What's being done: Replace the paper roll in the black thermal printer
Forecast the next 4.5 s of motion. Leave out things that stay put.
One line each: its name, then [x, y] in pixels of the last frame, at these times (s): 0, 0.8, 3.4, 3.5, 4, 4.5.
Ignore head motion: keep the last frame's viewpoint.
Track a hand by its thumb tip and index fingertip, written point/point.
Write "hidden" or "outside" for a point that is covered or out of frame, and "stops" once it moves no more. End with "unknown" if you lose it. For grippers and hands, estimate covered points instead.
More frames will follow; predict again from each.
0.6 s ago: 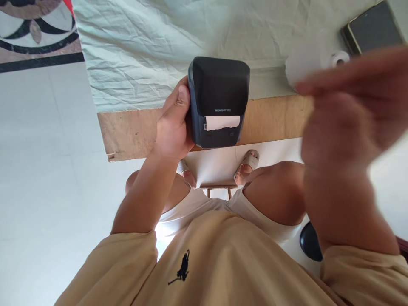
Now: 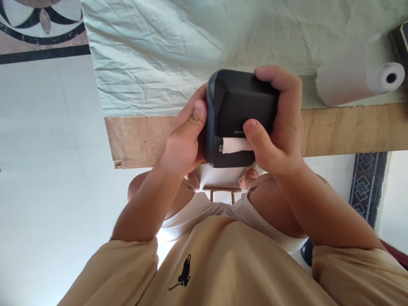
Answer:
black thermal printer: [240, 119] [250, 119] [240, 114] [241, 114] [241, 116] [242, 117]
thin paper roll with wide black core: hidden hidden hidden [322, 108] [295, 97] [295, 97]
left hand: [201, 84]/[236, 94] [223, 100]/[243, 77] [222, 104]/[227, 89] [222, 105]/[228, 89] stops
right hand: [250, 125]/[252, 81] [276, 129]/[305, 93] unknown

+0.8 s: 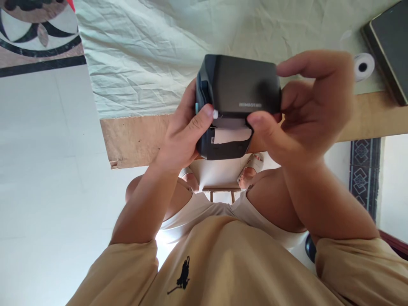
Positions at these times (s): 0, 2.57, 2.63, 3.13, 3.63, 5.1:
thin paper roll with wide black core: hidden hidden [300, 96] [275, 87] stops
white paper roll with small core: [358, 67] [358, 67] [358, 67] [358, 67] [333, 71] [315, 92]
left hand: [206, 92]/[224, 71] [205, 96]/[211, 84] [205, 97]/[213, 84] [206, 98]/[213, 84] [208, 98]/[214, 83] [208, 94]/[217, 87]

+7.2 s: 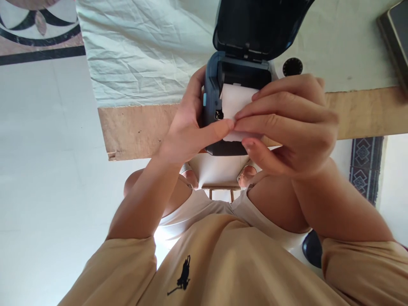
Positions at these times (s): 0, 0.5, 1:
left hand: [228, 118]/[225, 75] [235, 125]/[223, 54] [234, 125]/[219, 53]
right hand: [244, 142]/[236, 132] [291, 98]/[322, 39] unknown

